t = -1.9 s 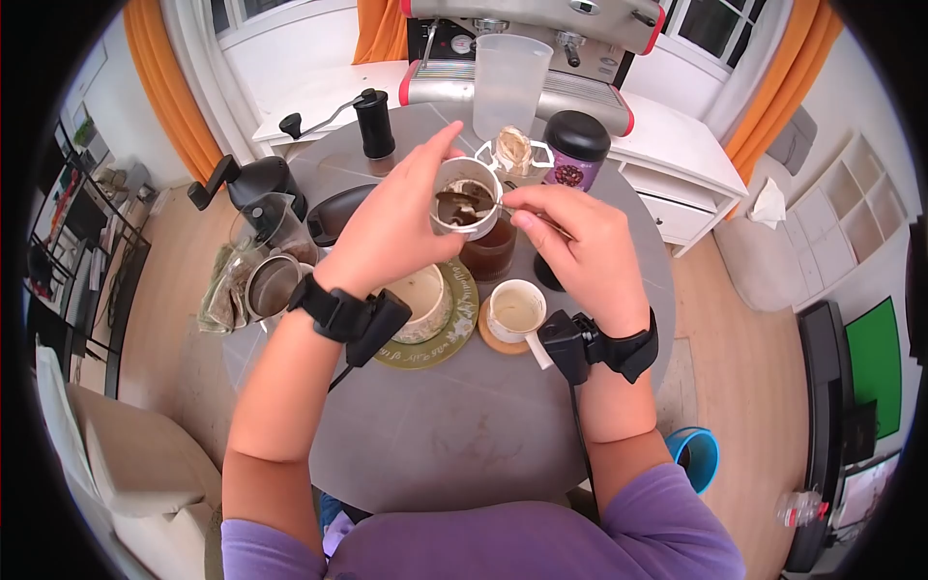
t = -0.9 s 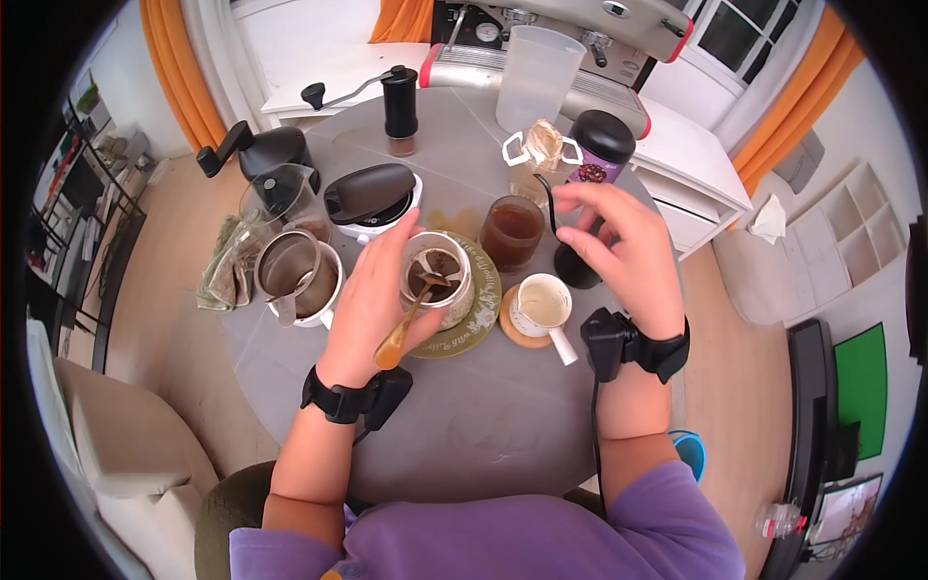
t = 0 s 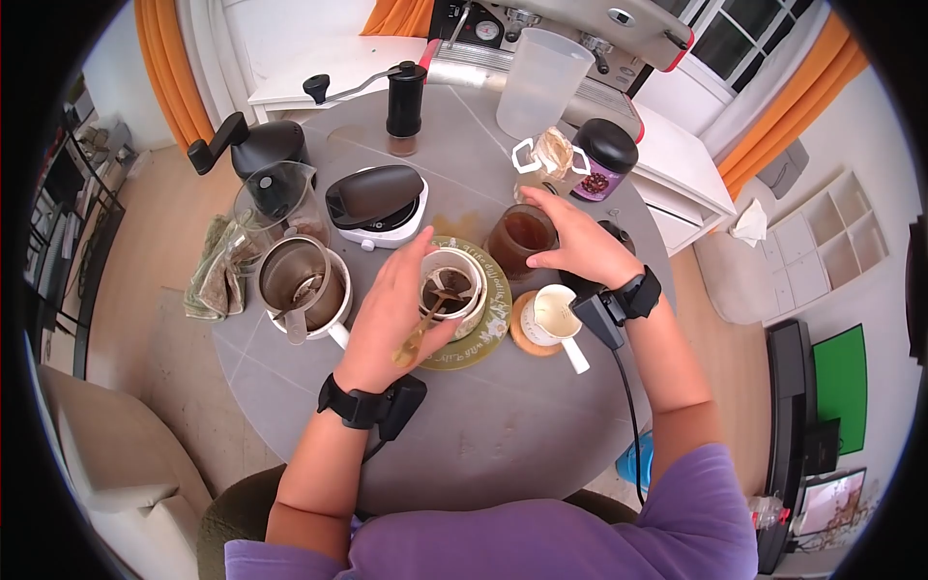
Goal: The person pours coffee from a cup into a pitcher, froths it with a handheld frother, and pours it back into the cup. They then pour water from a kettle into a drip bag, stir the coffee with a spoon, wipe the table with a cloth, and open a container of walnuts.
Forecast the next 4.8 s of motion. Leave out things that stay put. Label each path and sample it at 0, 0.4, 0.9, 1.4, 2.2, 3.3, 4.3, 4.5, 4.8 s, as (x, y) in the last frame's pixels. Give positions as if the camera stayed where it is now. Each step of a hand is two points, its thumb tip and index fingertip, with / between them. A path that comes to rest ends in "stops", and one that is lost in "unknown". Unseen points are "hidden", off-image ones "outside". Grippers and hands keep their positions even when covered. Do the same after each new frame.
white coffee dripper: (448, 283) (438, 328) stops
ribbed glass cup: (522, 241) (518, 241) (519, 241) (526, 235) (639, 287) (611, 338) (630, 313) (627, 306) (626, 302)
green saucer with lettering: (450, 302) (450, 302) (450, 302) (440, 303) (426, 335) stops
patterned ceramic coffee cup: (450, 294) (450, 294) (450, 294) (442, 296) (427, 330) (432, 331) stops
left hand: (449, 320)/(429, 228) (452, 350)/(416, 244) (403, 382)/(380, 335) (411, 339)/(415, 329) (388, 381)/(389, 360) stops
right hand: (533, 262)/(527, 190) (526, 263)/(518, 193) (526, 263)/(518, 199) (534, 257)/(532, 194) (650, 321)/(664, 235) (607, 365)/(632, 297) (613, 344)/(645, 278) (612, 338)/(641, 270) (611, 337)/(637, 264)

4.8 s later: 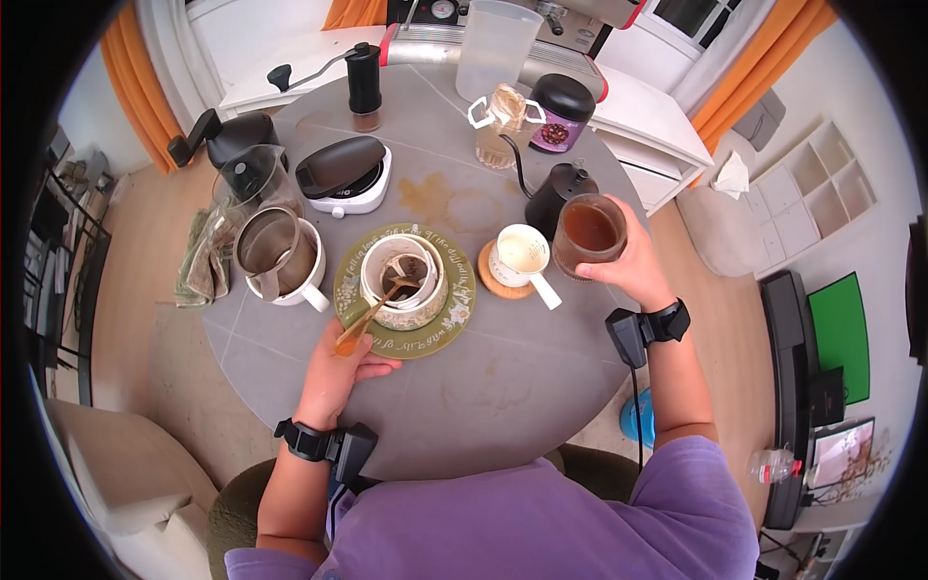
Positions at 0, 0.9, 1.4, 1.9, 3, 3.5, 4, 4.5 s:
white coffee dripper: (402, 271) (402, 271) (407, 270) (383, 228) (345, 164) (344, 166) hidden hidden
gold spoon: (370, 313) (370, 313) (370, 313) (306, 244) (228, 155) (229, 150) hidden hidden
ribbed glass cup: (589, 235) (591, 228) (567, 238) (534, 236) (467, 240) (451, 237) (444, 239) (436, 242)
left hand: (367, 335)/(367, 315) (374, 333)/(345, 277) (413, 304)/(380, 225) (386, 254)/(353, 186) (332, 172)/(333, 128) (330, 174)/(331, 129) unknown
right hand: (577, 269)/(596, 197) (581, 268)/(601, 181) (557, 285)/(575, 186) (523, 287)/(541, 181) (461, 289)/(473, 195) (458, 282)/(457, 192) (458, 279)/(446, 195) (458, 270)/(433, 200)

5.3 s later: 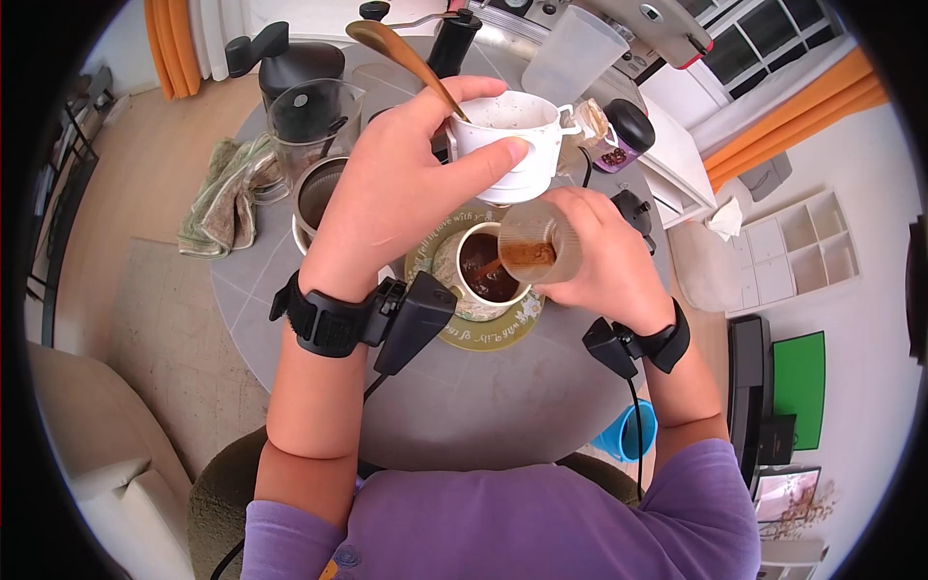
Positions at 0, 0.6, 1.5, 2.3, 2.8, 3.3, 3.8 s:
white coffee dripper: (506, 145) (517, 149) (629, 219) (606, 231) (649, 232) (712, 170) (710, 180)
gold spoon: (418, 68) (427, 74) (545, 168) (703, 238) (681, 226) (478, 280) (480, 314)
ribbed glass cup: (539, 241) (575, 247) (559, 281) (553, 279) (583, 272) (648, 203) (652, 208)
left hand: (503, 151)/(498, 97) (512, 153)/(505, 98) (596, 253)/(618, 169) (650, 227)/(671, 208) (462, 201)/(506, 146) (440, 273)/(444, 267) (425, 323)/(412, 279)
right hand: (549, 276)/(550, 200) (556, 296)/(589, 198) (551, 297)/(574, 197) (565, 309)/(583, 204) (594, 305)/(620, 207) (659, 225)/(669, 163) (661, 223)/(672, 179)

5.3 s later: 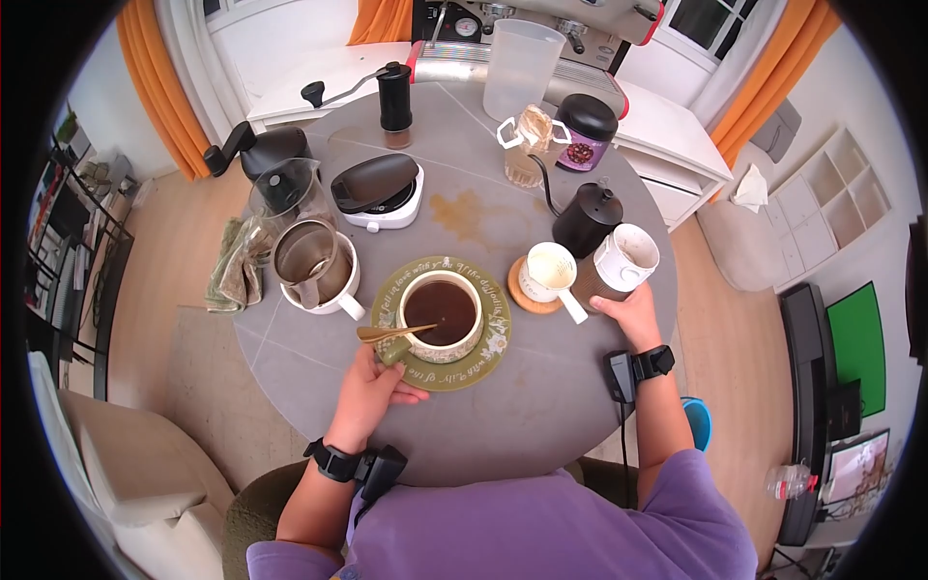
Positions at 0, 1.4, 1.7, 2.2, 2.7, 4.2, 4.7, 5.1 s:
green striped cloth: (236, 265) (233, 261) (245, 260) (143, 235) (414, 132) (464, 205) (477, 210) (503, 211)
black gooseneck kettle: (587, 219) (587, 219) (589, 213) (638, 204) (652, 197) (656, 200) (650, 194) (650, 194)
left hand: (399, 362)/(396, 339) (230, 273)/(214, 240) (242, 267)/(232, 240) (137, 255)/(134, 236) (389, 116)/(383, 107) (458, 208)/(449, 187) (464, 221)/(469, 196) (466, 223)/(512, 208)
right hand: (591, 300)/(607, 261) (628, 236)/(621, 235) (644, 228)/(637, 236) (674, 225)/(670, 241) (679, 215)/(671, 229) (689, 231)/(675, 233) (700, 237)/(688, 239) (707, 244)/(695, 244)

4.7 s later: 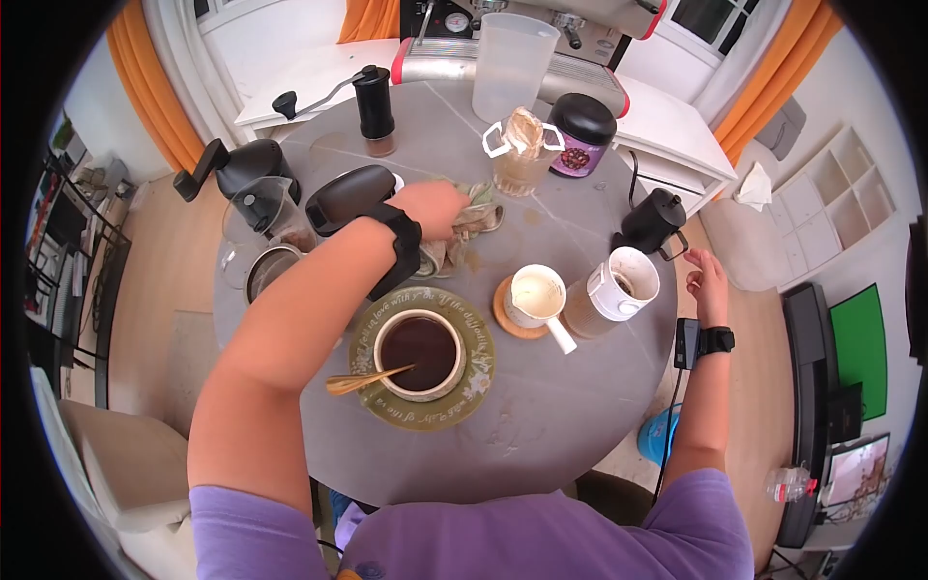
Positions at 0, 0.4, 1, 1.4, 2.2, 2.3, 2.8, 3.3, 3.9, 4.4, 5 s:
green striped cloth: (461, 225) (489, 226) (492, 243) (489, 248) (491, 256) (488, 256) (446, 258) (435, 255) (454, 232) (465, 231) (465, 231)
small white pitcher with handle: (535, 296) (535, 296) (535, 296) (535, 296) (535, 296) (535, 296) (535, 296) (535, 296) (535, 296) (541, 398) (524, 325)
left hand: (447, 237)/(453, 209) (450, 238)/(500, 220) (467, 269)/(491, 247) (456, 269)/(481, 248) (454, 278)/(482, 253) (455, 273)/(483, 246) (218, 265)/(238, 243) (204, 409)/(208, 397) (221, 403)/(228, 394) (217, 414)/(224, 406) (231, 412)/(237, 406)
right hand: (704, 250)/(691, 250) (711, 258)/(698, 257) (715, 262)/(701, 262) (721, 265)/(707, 264) (636, 347)/(633, 340) (634, 347)/(631, 339) (529, 265)/(498, 230) (490, 284)/(446, 275) (477, 257)/(445, 228) (530, 432)/(514, 382) (518, 352)/(513, 307)

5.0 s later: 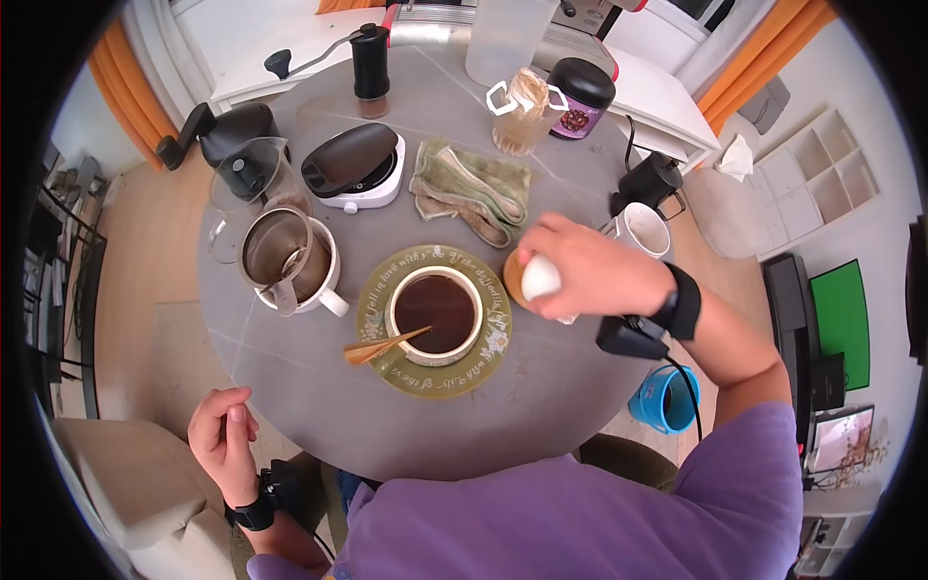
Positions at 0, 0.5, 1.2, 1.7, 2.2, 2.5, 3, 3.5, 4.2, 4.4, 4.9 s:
small white pitcher with handle: (545, 280) (523, 274) (529, 280) (538, 273) (538, 273) (538, 273) (538, 273) (538, 269) (557, 270) stops
left hand: (235, 401)/(241, 393) (240, 397)/(246, 389) (262, 382)/(270, 377) (269, 384)/(277, 379) (339, 376)/(341, 354) (349, 371)/(349, 350) (367, 356)/(364, 329) (371, 353)/(371, 328) stops
right hand: (542, 307)/(535, 261) (527, 293)/(517, 256) (542, 304)/(524, 259) (667, 198)/(674, 142) (610, 292)/(626, 242) (595, 291)/(614, 232) (626, 292)/(658, 254) (577, 273)/(578, 261) (575, 253)/(581, 224) (497, 225)/(461, 178) (488, 204)/(455, 200)

